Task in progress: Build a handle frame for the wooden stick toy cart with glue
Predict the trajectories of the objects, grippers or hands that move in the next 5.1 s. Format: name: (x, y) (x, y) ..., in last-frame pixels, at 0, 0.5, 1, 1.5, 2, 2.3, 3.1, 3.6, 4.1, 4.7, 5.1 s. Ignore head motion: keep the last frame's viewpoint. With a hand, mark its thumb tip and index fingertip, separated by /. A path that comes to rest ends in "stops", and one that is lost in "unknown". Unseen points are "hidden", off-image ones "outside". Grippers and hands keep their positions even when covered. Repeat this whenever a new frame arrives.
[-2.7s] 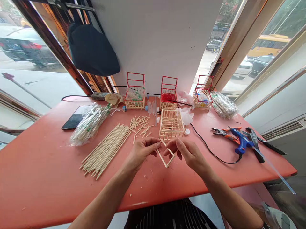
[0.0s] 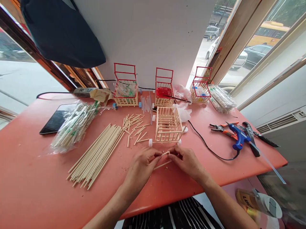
left hand: (160, 155)/(164, 157) (160, 156)/(163, 158) (160, 157)/(164, 158) (161, 157)/(164, 159) (146, 153)/(150, 151) (151, 157)/(152, 152) (153, 158)/(153, 159) (153, 157)/(154, 157) (153, 157)/(154, 162) (155, 157)/(156, 155) (156, 158)/(156, 161)
right hand: (168, 155)/(167, 155) (168, 154)/(166, 156) (168, 156)/(167, 159) (169, 156)/(166, 157) (176, 151)/(175, 155) stops

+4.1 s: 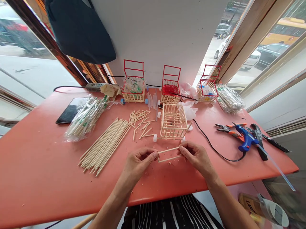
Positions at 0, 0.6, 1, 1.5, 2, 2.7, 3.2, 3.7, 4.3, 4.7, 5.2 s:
left hand: (157, 152)/(158, 157) (159, 152)/(160, 150) (160, 152)/(160, 156) (158, 151)/(159, 155) (159, 151)/(160, 158) (160, 151)/(160, 158) (158, 151)/(157, 159) (159, 152)/(158, 159) (157, 148)/(159, 159) (160, 152)/(160, 157) (159, 152)/(160, 156)

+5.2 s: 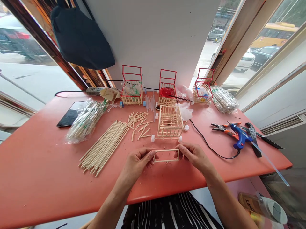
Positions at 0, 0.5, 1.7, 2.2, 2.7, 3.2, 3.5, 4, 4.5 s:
rectangular wooden stick frame: (166, 156) (172, 153) (176, 118) (174, 118) (174, 118) (175, 118) (175, 118) (174, 118) (175, 124)
left hand: (156, 150)/(158, 155) (158, 149)/(160, 148) (162, 117)/(164, 115) (161, 119)/(162, 117) (161, 117)/(163, 116) (161, 118)/(163, 117) (161, 118)/(163, 117) (161, 118)/(163, 116) (161, 124)/(163, 121)
right hand: (178, 145)/(176, 155) (183, 144)/(182, 154) (195, 112)/(189, 114) (190, 113)/(185, 114) (192, 112)/(187, 114) (192, 113)/(186, 114) (191, 113)/(186, 115) (191, 113)/(186, 115) (192, 116)/(187, 121)

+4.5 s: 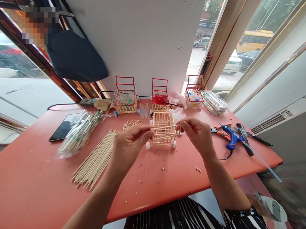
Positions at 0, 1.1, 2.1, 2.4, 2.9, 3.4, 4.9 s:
rectangular wooden stick frame: (165, 130) (165, 153) (168, 160) stops
left hand: (152, 132)/(154, 128) (154, 152)/(156, 149) (165, 158)/(168, 159) (170, 159)/(172, 158) (172, 155)/(175, 158) stops
right hand: (181, 122)/(177, 127) (176, 143)/(175, 149) (175, 156)/(174, 157) stops

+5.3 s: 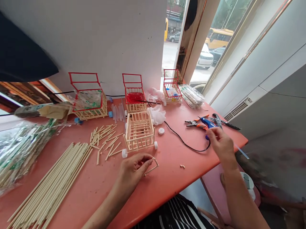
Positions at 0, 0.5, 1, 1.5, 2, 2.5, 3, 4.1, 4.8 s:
rectangular wooden stick frame: (149, 167) (149, 169) (147, 168) (145, 166) (140, 163) (138, 162) (129, 163) stops
blue hot glue gun: (209, 125) (210, 125) (210, 125) (188, 143) (172, 146) (157, 144) (169, 145) (166, 150) (166, 149)
left hand: (152, 159)/(153, 161) (151, 162)/(152, 164) (150, 164)/(152, 165) (147, 163)/(148, 164) (142, 161)/(144, 163) (139, 158)/(142, 160) (132, 156)/(134, 156) (133, 153)/(136, 154) (133, 153)/(136, 154)
right hand: (206, 130)/(206, 134) (209, 125)/(210, 132) (207, 134)/(206, 135) (187, 156)/(181, 153) (173, 159)/(165, 157) (156, 156)/(150, 157) (170, 156)/(165, 159) (165, 159)/(170, 166) (166, 160)/(167, 164)

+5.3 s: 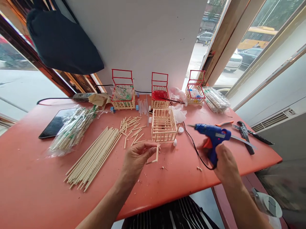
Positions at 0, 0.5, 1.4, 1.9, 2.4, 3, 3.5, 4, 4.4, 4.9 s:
rectangular wooden stick frame: (153, 154) (153, 156) (156, 155) (156, 153) (158, 153) stops
blue hot glue gun: (214, 133) (236, 131) (229, 132) stops
left hand: (159, 147)/(158, 147) (158, 150)/(155, 148) (158, 149)/(161, 147) (156, 148)/(159, 146) (157, 148)/(159, 148) (160, 149)/(160, 148) (160, 148)/(160, 148) (153, 143)/(158, 142) (147, 138)/(154, 139) (162, 148)/(162, 143)
right hand: (218, 141)/(201, 143) (238, 128)/(228, 137) (167, 158)/(172, 156) (162, 151)/(164, 156) (166, 148)/(167, 155) (166, 148)/(168, 155) (166, 148)/(168, 155) (167, 146)/(169, 153) stops

